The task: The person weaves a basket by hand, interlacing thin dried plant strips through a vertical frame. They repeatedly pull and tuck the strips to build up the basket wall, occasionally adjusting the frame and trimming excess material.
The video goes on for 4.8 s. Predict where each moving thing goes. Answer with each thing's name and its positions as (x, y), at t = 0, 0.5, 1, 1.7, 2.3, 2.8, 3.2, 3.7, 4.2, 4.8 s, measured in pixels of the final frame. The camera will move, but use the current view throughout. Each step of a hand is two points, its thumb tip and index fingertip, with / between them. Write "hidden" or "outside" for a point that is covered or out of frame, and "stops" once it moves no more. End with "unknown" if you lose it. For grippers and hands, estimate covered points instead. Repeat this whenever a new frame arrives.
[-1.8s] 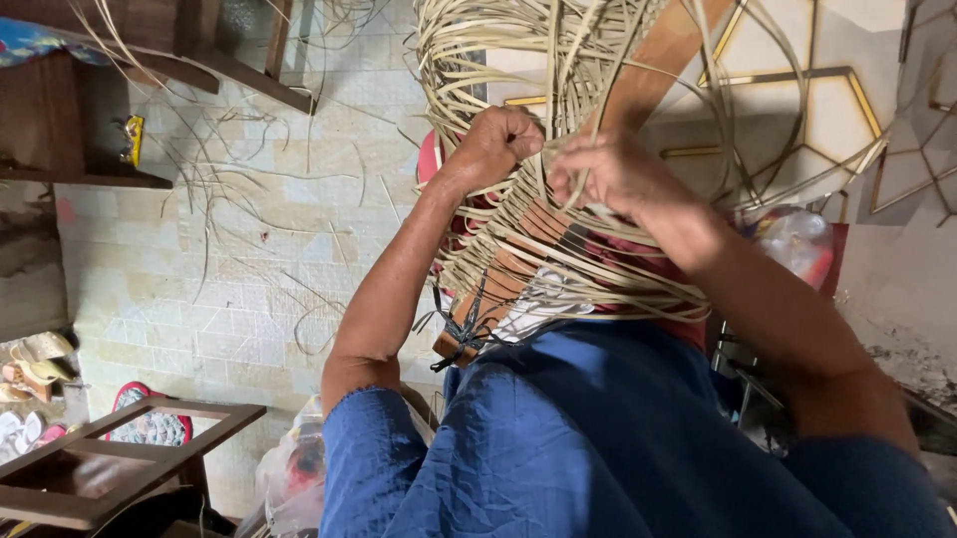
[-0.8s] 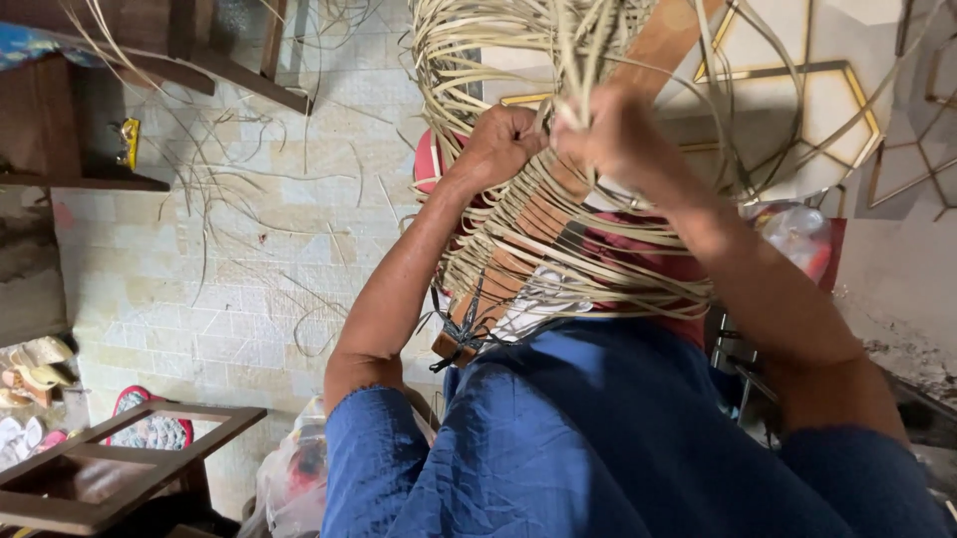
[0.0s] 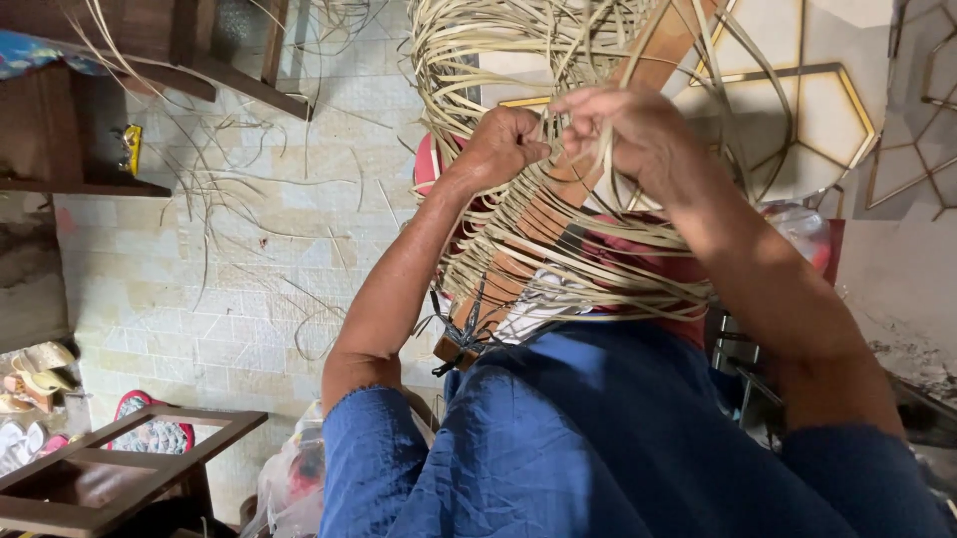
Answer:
left hand: (553, 150)/(528, 155) (542, 140)/(524, 154) (556, 140)/(532, 154) (558, 150)/(538, 154) (568, 137)/(539, 151) (563, 144)/(544, 152) (569, 142)/(544, 150) (568, 134)/(553, 141) (577, 126)/(564, 139) (580, 147)/(575, 141)
right hand: (576, 111)/(556, 108) (555, 144)/(564, 133) (567, 170)/(588, 156) (579, 94)/(567, 82) (564, 137)/(586, 102) (573, 146)/(581, 155) (582, 113)/(569, 109) (576, 108)/(594, 119) (564, 121)/(601, 129) (732, 120)/(745, 148)

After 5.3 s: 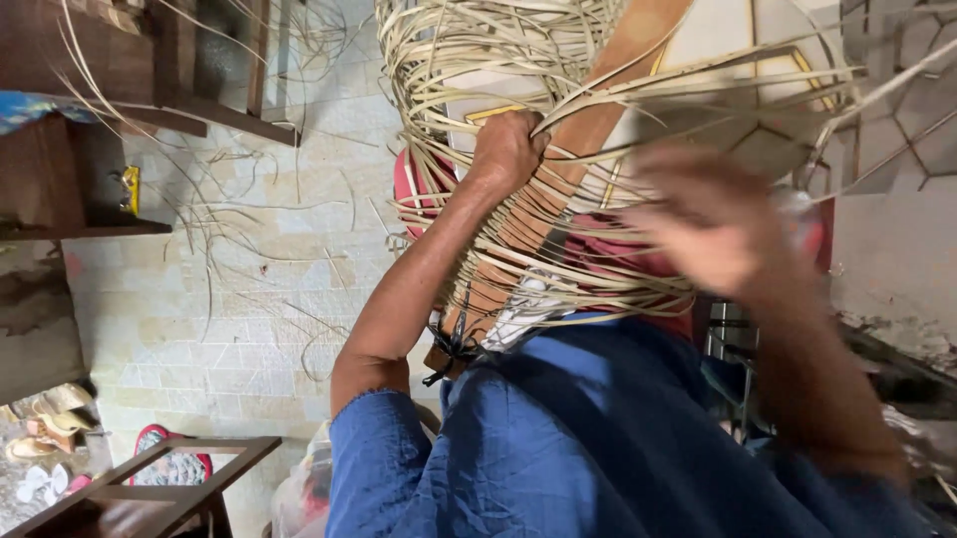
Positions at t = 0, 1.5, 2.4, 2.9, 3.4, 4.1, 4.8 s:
left hand: (547, 144)/(543, 140) (537, 142)/(505, 169) (191, 149)/(150, 97) (526, 131)/(498, 152) (508, 153)/(510, 157) (514, 149)/(513, 154) (523, 151)/(517, 152)
right hand: (648, 202)/(648, 172) (553, 138)/(562, 138) (538, 148)/(528, 145) (569, 124)/(567, 122) (548, 133)/(542, 122) (510, 172)/(521, 180) (528, 164)/(531, 168)

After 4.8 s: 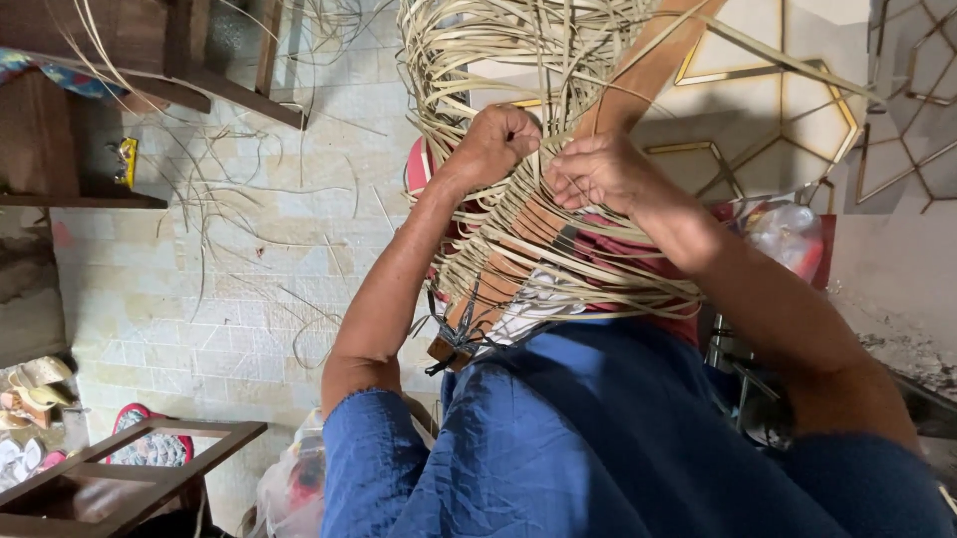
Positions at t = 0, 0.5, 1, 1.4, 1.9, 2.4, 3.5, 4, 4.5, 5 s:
left hand: (542, 148)/(536, 148) (529, 150)/(526, 156) (535, 141)/(533, 154) (545, 145)/(528, 155) (544, 144)/(531, 150) (547, 137)/(527, 150) (555, 142)/(538, 150) (553, 143)/(545, 149) (563, 133)/(539, 145) (564, 136)/(542, 143)
right hand: (548, 161)/(550, 165) (555, 107)/(554, 103) (546, 150)/(561, 152) (553, 186)/(578, 176) (574, 132)/(554, 119) (561, 121)/(573, 131) (576, 140)/(571, 140) (571, 110)/(571, 115) (581, 140)/(599, 130) (576, 160)/(580, 164)

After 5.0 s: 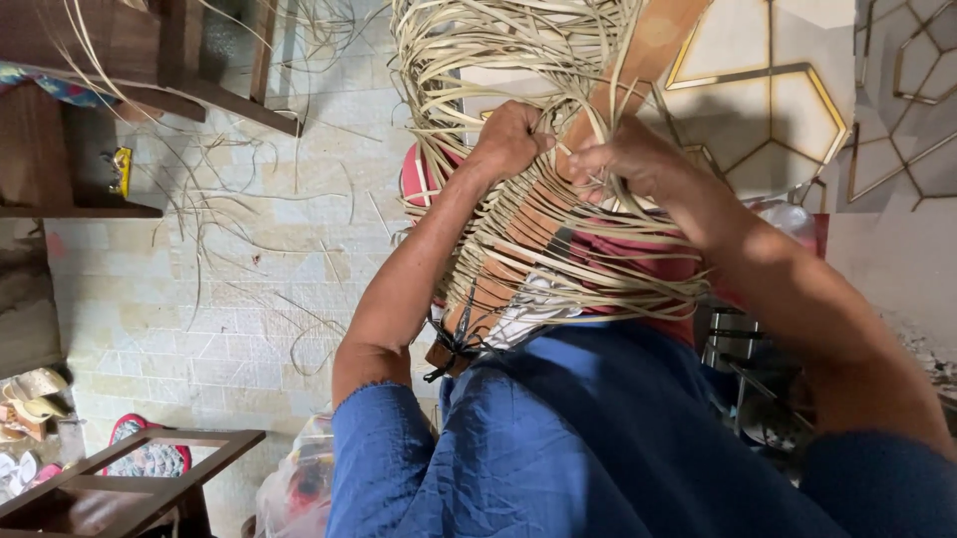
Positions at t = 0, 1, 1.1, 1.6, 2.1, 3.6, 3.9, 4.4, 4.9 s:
left hand: (557, 139)/(535, 146) (555, 132)/(541, 140) (558, 124)/(544, 141) (562, 130)/(553, 142) (558, 132)/(551, 140) (549, 140)/(518, 161) (543, 122)/(527, 131) (590, 203)/(573, 150) (586, 186)/(561, 153)
right hand: (568, 162)/(573, 166) (571, 140)/(594, 146) (568, 152)/(601, 161) (743, 73)/(754, 72) (716, 121)/(754, 150) (604, 109)/(599, 115) (593, 159)/(595, 165) (573, 137)/(564, 125) (553, 132)/(572, 138)

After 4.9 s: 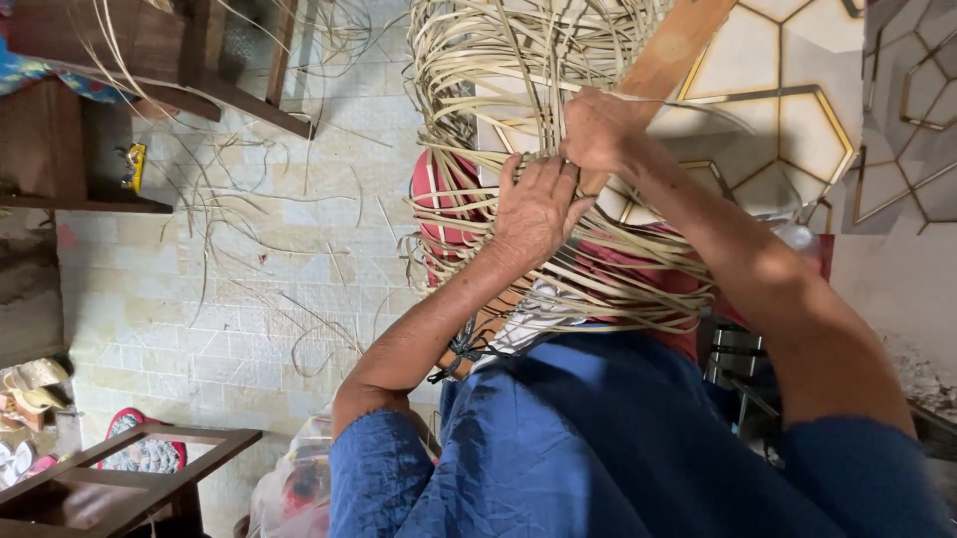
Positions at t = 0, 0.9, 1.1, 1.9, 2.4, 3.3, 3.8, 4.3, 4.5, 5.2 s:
left hand: (596, 198)/(572, 165) (229, 93)/(169, 118) (411, 88)/(361, 75) (540, 153)/(540, 152) (538, 155)/(543, 158) (553, 151)/(548, 152) (536, 153)/(533, 161) (551, 149)/(542, 156) stops
right hand: (565, 145)/(582, 151) (574, 135)/(564, 130) (603, 128)/(574, 103) (573, 151)/(565, 153) (552, 169)/(560, 181) (562, 159)/(561, 164) (561, 124)/(562, 125) (552, 137)/(561, 146) (563, 188)/(586, 191) (578, 122)/(561, 115)

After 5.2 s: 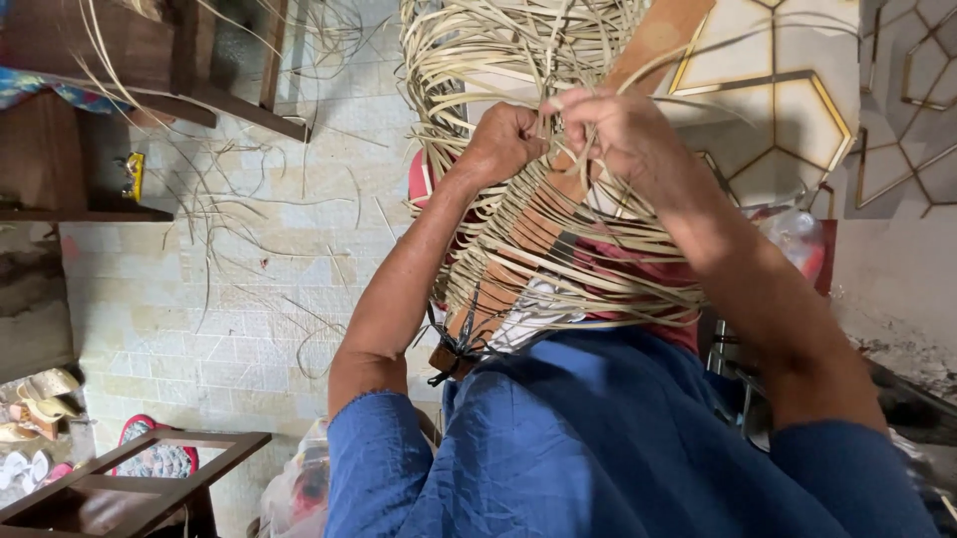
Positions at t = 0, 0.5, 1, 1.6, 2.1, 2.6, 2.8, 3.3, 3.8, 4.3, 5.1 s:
left hand: (545, 148)/(530, 150) (527, 147)/(534, 160) (550, 141)/(532, 152) (554, 145)/(541, 151) (552, 138)/(543, 150) (562, 137)/(546, 147) (565, 133)/(538, 144) (560, 134)/(551, 141) (561, 136)/(540, 133) (563, 122)/(548, 135) (567, 132)/(555, 138)
right hand: (565, 115)/(549, 108) (555, 117)/(559, 119) (559, 146)/(567, 158) (572, 109)/(553, 113) (568, 132)/(582, 146) (604, 155)/(616, 149) (616, 151)/(614, 146) (577, 139)/(576, 143) (573, 107)/(586, 121) (566, 144)/(596, 169) (626, 197)/(635, 170)

